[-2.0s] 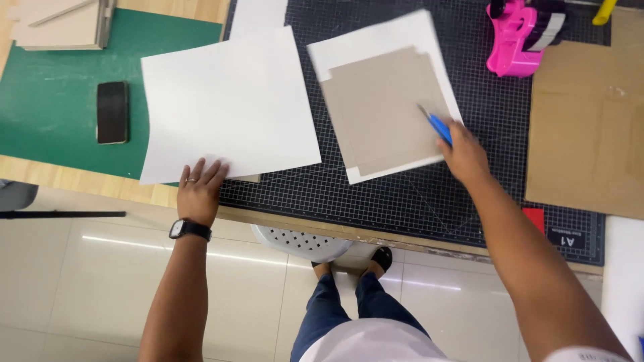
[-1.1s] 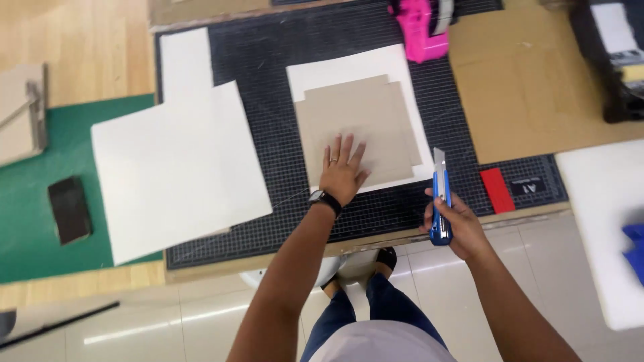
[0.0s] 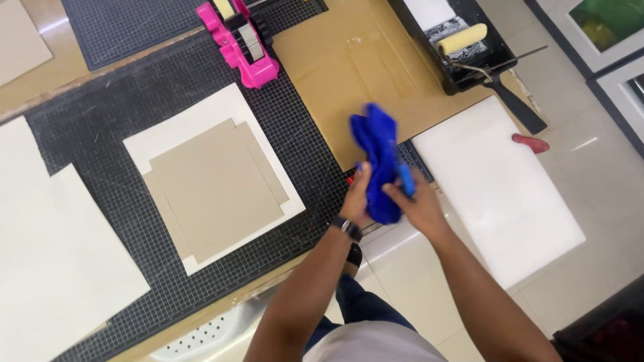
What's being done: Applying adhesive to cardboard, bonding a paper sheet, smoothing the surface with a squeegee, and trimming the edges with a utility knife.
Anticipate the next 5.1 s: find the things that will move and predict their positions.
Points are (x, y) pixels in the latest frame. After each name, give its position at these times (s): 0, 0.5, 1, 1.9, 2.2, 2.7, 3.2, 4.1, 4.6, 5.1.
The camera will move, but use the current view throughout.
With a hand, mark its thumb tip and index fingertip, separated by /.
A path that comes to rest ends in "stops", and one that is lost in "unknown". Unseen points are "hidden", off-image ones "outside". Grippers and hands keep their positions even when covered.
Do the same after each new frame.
blue utility knife: (406, 179) (408, 235) (456, 251) (400, 190) (281, 172) (252, 144) (251, 145) (267, 176) (296, 211) (302, 222)
blue cloth: (377, 161) (379, 183) (357, 169) (510, 189) stops
left hand: (368, 164)/(372, 153) (357, 188)/(369, 187) (363, 161)/(367, 157) (256, 164)/(249, 149) (251, 150)/(245, 131) (252, 153)/(244, 136) stops
right hand: (391, 185)/(406, 178) (386, 210)/(384, 223) (440, 240)/(439, 248) (391, 201)/(396, 180) (277, 181)/(283, 155) (256, 157)/(250, 134) (257, 159)/(249, 137) (276, 193)/(268, 170) (304, 230)/(296, 208) (310, 240)/(304, 215)

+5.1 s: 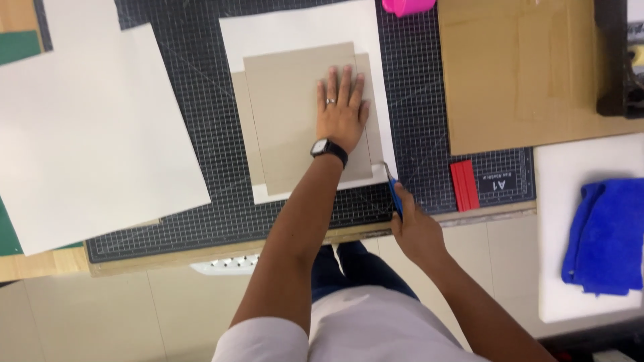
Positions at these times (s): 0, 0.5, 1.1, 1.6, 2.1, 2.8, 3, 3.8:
blue utility knife: (393, 192) (398, 210) (434, 188) (428, 213) (505, 253) (584, 271) (598, 297) (581, 292)
left hand: (367, 101)/(362, 74) (367, 101)/(361, 74) (283, 105)/(250, 84) (418, 165)/(411, 159) (465, 152)/(461, 158) (574, 231)/(596, 218) (571, 230)/(593, 217) (580, 229)/(597, 217)
right hand: (396, 214)/(398, 186) (397, 232)/(401, 203) (432, 196)/(437, 161) (430, 221)/(427, 183) (505, 261)/(508, 226) (570, 296)/(595, 270) (591, 320)/(607, 292) (592, 295)/(581, 280)

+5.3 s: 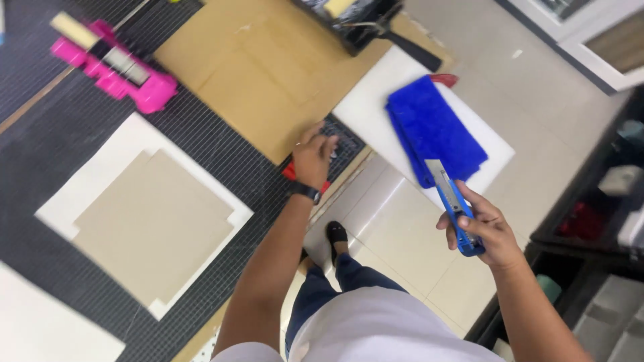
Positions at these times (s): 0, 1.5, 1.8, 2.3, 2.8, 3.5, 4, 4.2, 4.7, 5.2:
grey cardboard bonded to white paper: (148, 219) (170, 269) (169, 238) (156, 242) (154, 243) (137, 250) (137, 251) (138, 251) (137, 251) (138, 241)
blue utility knife: (454, 208) (257, 219) (244, 223) (209, 273) (217, 293) (219, 282) (242, 272) (273, 261) (243, 248) (233, 243)
narrow white paper strip: hidden hidden hidden hidden hidden hidden hidden hidden (183, 288) (202, 302)
left hand: (335, 141)/(329, 146) (111, 273)/(101, 255) (109, 211)/(81, 188) (168, 273)/(136, 269) (150, 269)/(123, 262) (154, 274)/(125, 271) (155, 273)/(126, 270) (155, 272)/(126, 270) (145, 291)/(80, 317) (150, 309)/(125, 299)
right hand: (459, 223)/(456, 184) (257, 231)/(257, 219) (245, 235)/(244, 217) (226, 275)/(199, 266) (236, 295)/(207, 292) (242, 282)/(212, 283) (261, 273)/(232, 273) (291, 265)/(263, 264) (245, 259)/(229, 229) (233, 277)/(235, 257)

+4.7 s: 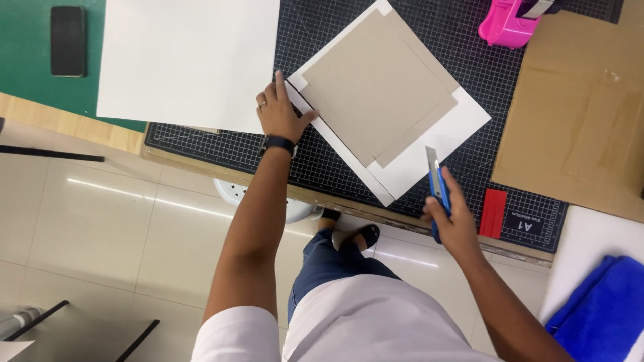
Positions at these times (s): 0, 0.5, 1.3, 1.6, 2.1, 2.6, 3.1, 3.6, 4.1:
blue utility knife: (438, 192) (429, 178) (503, 121) (466, 103) (452, 78) (446, 77) (444, 79) (442, 111) (437, 153)
narrow white paper strip: (337, 147) (353, 176) (530, 137) stops
left hand: (316, 115)/(278, 76) (326, 134)/(325, 108) (347, 83)/(326, 41) (335, 107)/(306, 71) (426, 110)/(426, 81) stops
right hand: (431, 200)/(446, 170) (398, 194)/(412, 185) (485, 129)/(500, 129) (441, 107)/(452, 110) (449, 97)/(463, 72) (442, 96)/(456, 71) (440, 101)/(450, 74) (438, 132)/(448, 106) (434, 175)/(444, 147)

